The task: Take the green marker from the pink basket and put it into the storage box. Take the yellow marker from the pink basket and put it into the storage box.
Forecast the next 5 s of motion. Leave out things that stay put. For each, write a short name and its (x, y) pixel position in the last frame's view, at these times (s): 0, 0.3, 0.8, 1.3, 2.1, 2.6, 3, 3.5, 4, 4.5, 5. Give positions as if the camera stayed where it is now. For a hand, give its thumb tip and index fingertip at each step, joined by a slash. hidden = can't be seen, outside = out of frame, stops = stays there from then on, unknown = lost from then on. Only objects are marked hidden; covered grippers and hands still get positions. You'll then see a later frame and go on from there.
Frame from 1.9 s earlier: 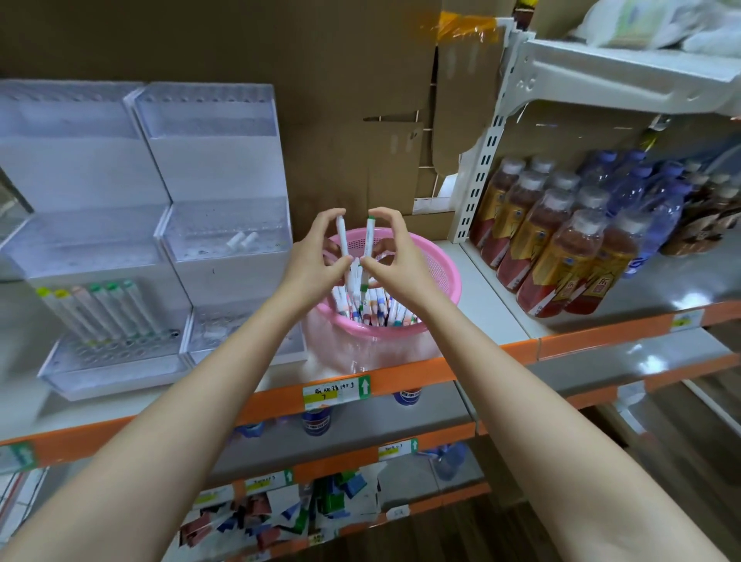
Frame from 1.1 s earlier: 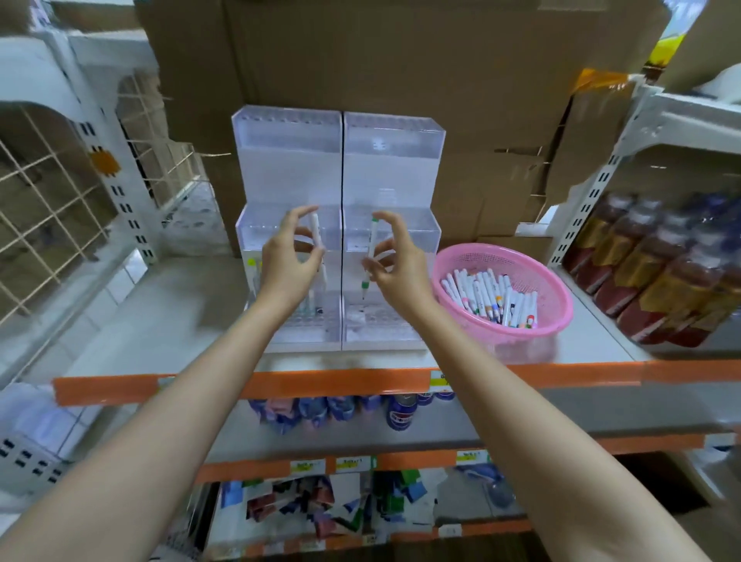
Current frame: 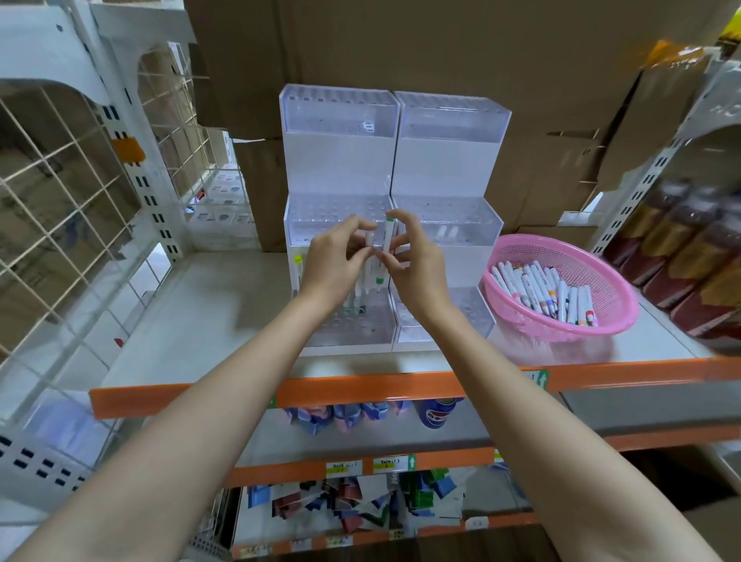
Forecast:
white marker with pale cap: (369, 261) (370, 270) (373, 276) (371, 285) stops
white marker with green cap: (386, 249) (388, 251) (386, 255) (388, 263) (382, 268) (380, 284) (376, 284) (379, 283) stops
left hand: (372, 249)/(373, 230) (376, 250)/(374, 234) (377, 250)/(376, 239) (370, 259)/(368, 260) (343, 274)/(363, 255) (339, 282)/(366, 258) (341, 284)/(364, 257) (352, 294)/(366, 258) (472, 305)/(475, 277) (540, 289)/(538, 281) (548, 293)/(525, 293)
right hand: (382, 253)/(387, 217) (385, 253)/(390, 218) (386, 254)/(392, 227) (391, 261)/(393, 236) (386, 263)/(384, 243) (387, 280)/(383, 266) (381, 262)/(380, 260) (389, 282)/(382, 254) (501, 284)/(503, 263) (568, 290)/(565, 275) (547, 289)/(546, 276)

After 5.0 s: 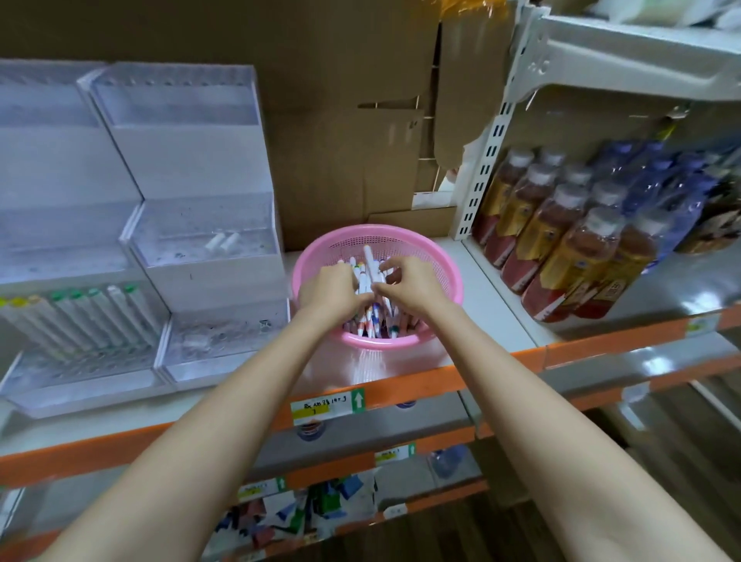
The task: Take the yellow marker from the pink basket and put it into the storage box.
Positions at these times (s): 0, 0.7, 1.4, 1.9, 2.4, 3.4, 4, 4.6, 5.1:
white marker with brown cap: hidden (353, 263) (310, 250) (131, 269) (1, 294) (11, 314) (29, 326) (18, 338) (21, 342)
white marker with gray cap: hidden (386, 262) (341, 245) (184, 258) (63, 274) (30, 297) (40, 310) (36, 314) (37, 320)
left hand: (375, 294)/(354, 295) (353, 270)/(352, 252) (314, 252)/(302, 214) (122, 266)/(93, 226) outside outside (5, 331)/outside outside outside
right hand: (376, 288)/(381, 272) (388, 272)/(387, 261) (336, 255)/(335, 210) (165, 261)/(162, 210) (39, 288)/(36, 238) (4, 299)/outside (4, 304)/(1, 274) (5, 310)/outside (15, 317)/(2, 285)

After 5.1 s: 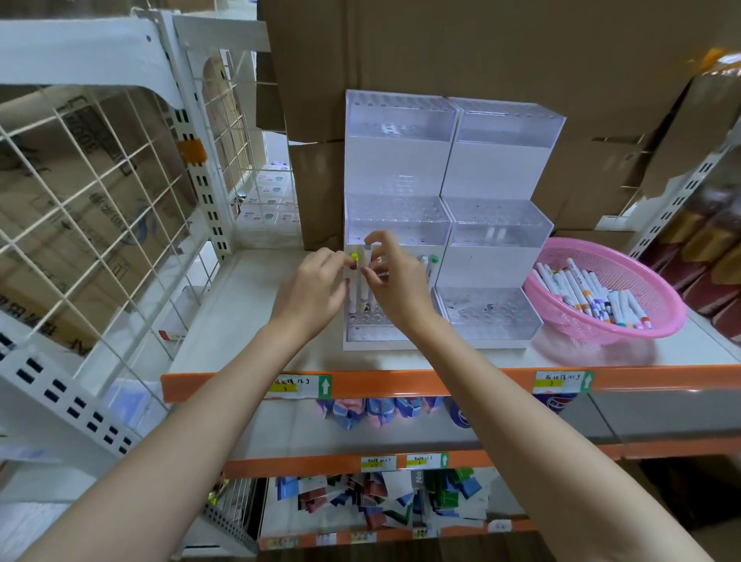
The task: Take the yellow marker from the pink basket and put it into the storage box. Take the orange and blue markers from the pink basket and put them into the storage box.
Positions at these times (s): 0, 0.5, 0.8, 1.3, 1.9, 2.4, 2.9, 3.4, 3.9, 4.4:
white marker with gray cap: (366, 276) (363, 292) stops
white marker with orange cap: hidden hidden hidden hidden hidden hidden hidden hidden (592, 252) (582, 231)
white marker with blue cap: hidden hidden hidden hidden hidden hidden hidden hidden (605, 261) (594, 246)
left hand: (342, 279)/(351, 266) (335, 298)/(350, 264) (341, 296)/(348, 263) (460, 320)/(466, 284) (607, 301)/(596, 287) (595, 288)/(569, 277) (580, 276)/(573, 288) (593, 303)/(574, 274) (595, 261)/(595, 243) (580, 246)/(589, 198)
right hand: (367, 270)/(368, 246) (368, 272)/(371, 270) (367, 280)/(367, 261) (487, 296)/(493, 265) (601, 292)/(603, 270) (593, 291)/(595, 287) (608, 292)/(597, 289) (596, 297)/(621, 297) (607, 276)/(609, 272) (595, 270)/(596, 217)

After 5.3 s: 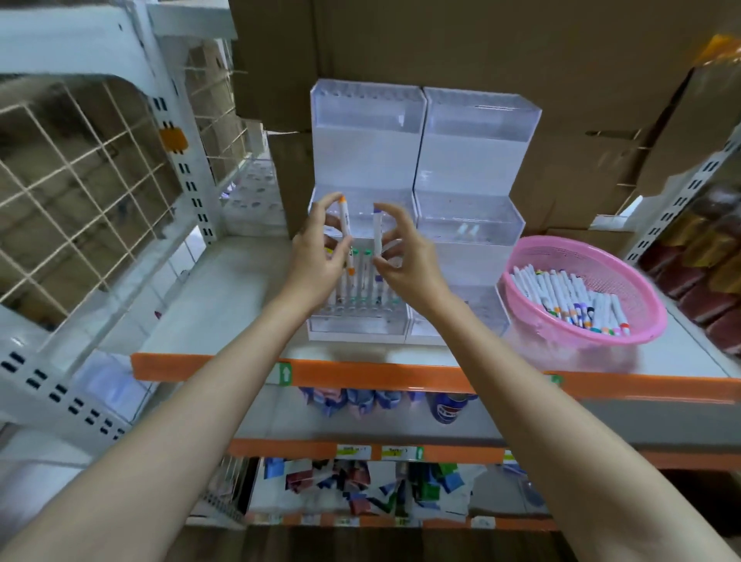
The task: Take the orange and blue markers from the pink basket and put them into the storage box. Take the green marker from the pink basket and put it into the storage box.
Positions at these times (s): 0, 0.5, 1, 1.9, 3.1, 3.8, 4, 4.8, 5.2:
white marker with orange cap: (346, 232) (340, 241) (341, 263) (341, 281) stops
white marker with blue cap: (377, 240) (358, 244) (359, 251) (357, 255) (352, 284) hidden hidden (353, 282) (353, 282)
left hand: (349, 235)/(341, 194) (344, 243)/(342, 209) (345, 259)/(341, 230) (339, 272)/(336, 264) (313, 296)/(328, 262) (358, 292)/(362, 253) (396, 303)/(400, 265) (560, 291)/(556, 284) (535, 284)/(529, 279)
right hand: (378, 258)/(374, 206) (354, 255)/(356, 215) (357, 256)/(359, 220) (356, 261)/(355, 226) (354, 271)/(358, 264) (382, 274)/(381, 250) (424, 285)/(428, 248) (593, 293)/(590, 276) (574, 287)/(570, 285)

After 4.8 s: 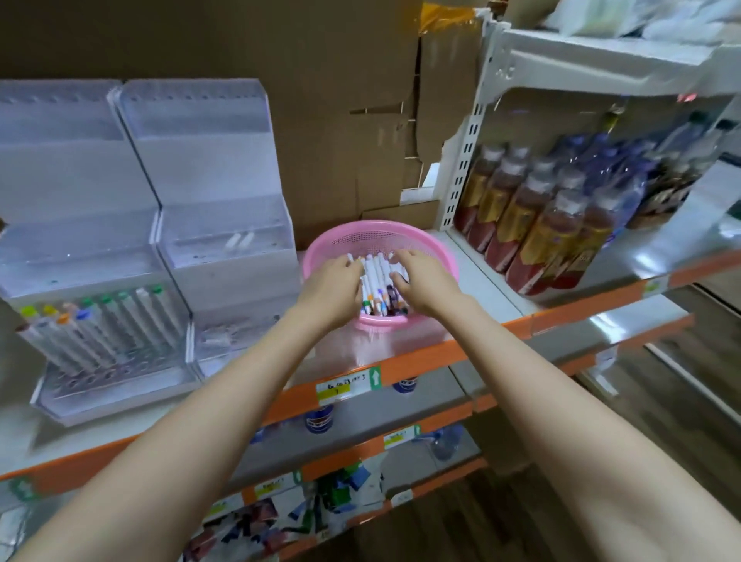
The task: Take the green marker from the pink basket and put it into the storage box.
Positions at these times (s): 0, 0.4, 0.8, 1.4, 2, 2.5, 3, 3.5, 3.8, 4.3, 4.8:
white marker with pink cap: hidden hidden hidden hidden hidden (353, 264) (348, 244) (248, 244) (136, 271) (41, 296) (66, 312)
white marker with dark green cap: hidden hidden hidden hidden hidden hidden (373, 245) (286, 238) (189, 265) (110, 295) (116, 297)
left hand: (358, 280)/(358, 272) (346, 275)/(343, 270) (357, 272)/(345, 274) (351, 261)/(341, 247) (355, 271)/(355, 245) (352, 262)/(353, 238) (350, 250)/(344, 211) (257, 242)/(239, 200) (153, 269)/(126, 225) (73, 291)/(41, 253) (90, 293)/(68, 265)
right hand: (394, 272)/(392, 255) (383, 268)/(383, 266) (372, 271)/(375, 256) (382, 266)/(378, 246) (383, 280)/(395, 278) (385, 279)/(390, 271) (375, 247)/(366, 214) (286, 238)/(272, 197) (186, 263)/(166, 223) (107, 289)/(90, 253) (119, 286)/(101, 254)

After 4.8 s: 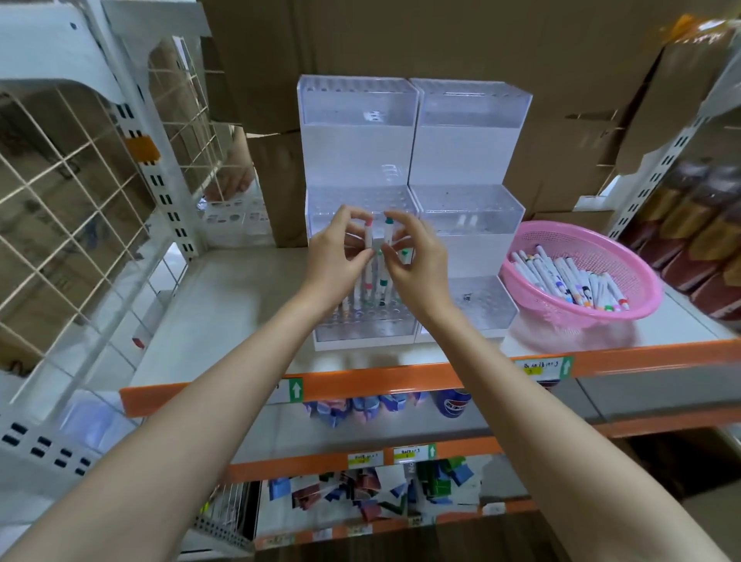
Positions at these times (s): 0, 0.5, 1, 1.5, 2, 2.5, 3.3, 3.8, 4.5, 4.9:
white marker with pink cap: (368, 257) (368, 265) (368, 273) (368, 284) stops
white marker with dark green cap: (386, 254) (385, 256) (382, 263) (384, 267) (382, 269) (381, 272) (379, 282) (380, 285) (393, 284) (393, 284)
left hand: (374, 246)/(368, 221) (374, 251)/(364, 238) (373, 252)/(365, 243) (372, 270)/(364, 258) (363, 276)/(366, 265) (345, 293)/(359, 261) (338, 296)/(356, 260) (337, 296)/(356, 260) (373, 290)/(372, 258) (489, 289)/(483, 257)
right hand: (388, 245)/(386, 217) (390, 247)/(387, 219) (386, 251)/(381, 227) (389, 255)/(383, 231) (385, 258)/(380, 235) (385, 259)/(380, 241) (377, 262)/(381, 258) (379, 269)/(383, 264) (400, 275)/(396, 249) (499, 281)/(494, 248)

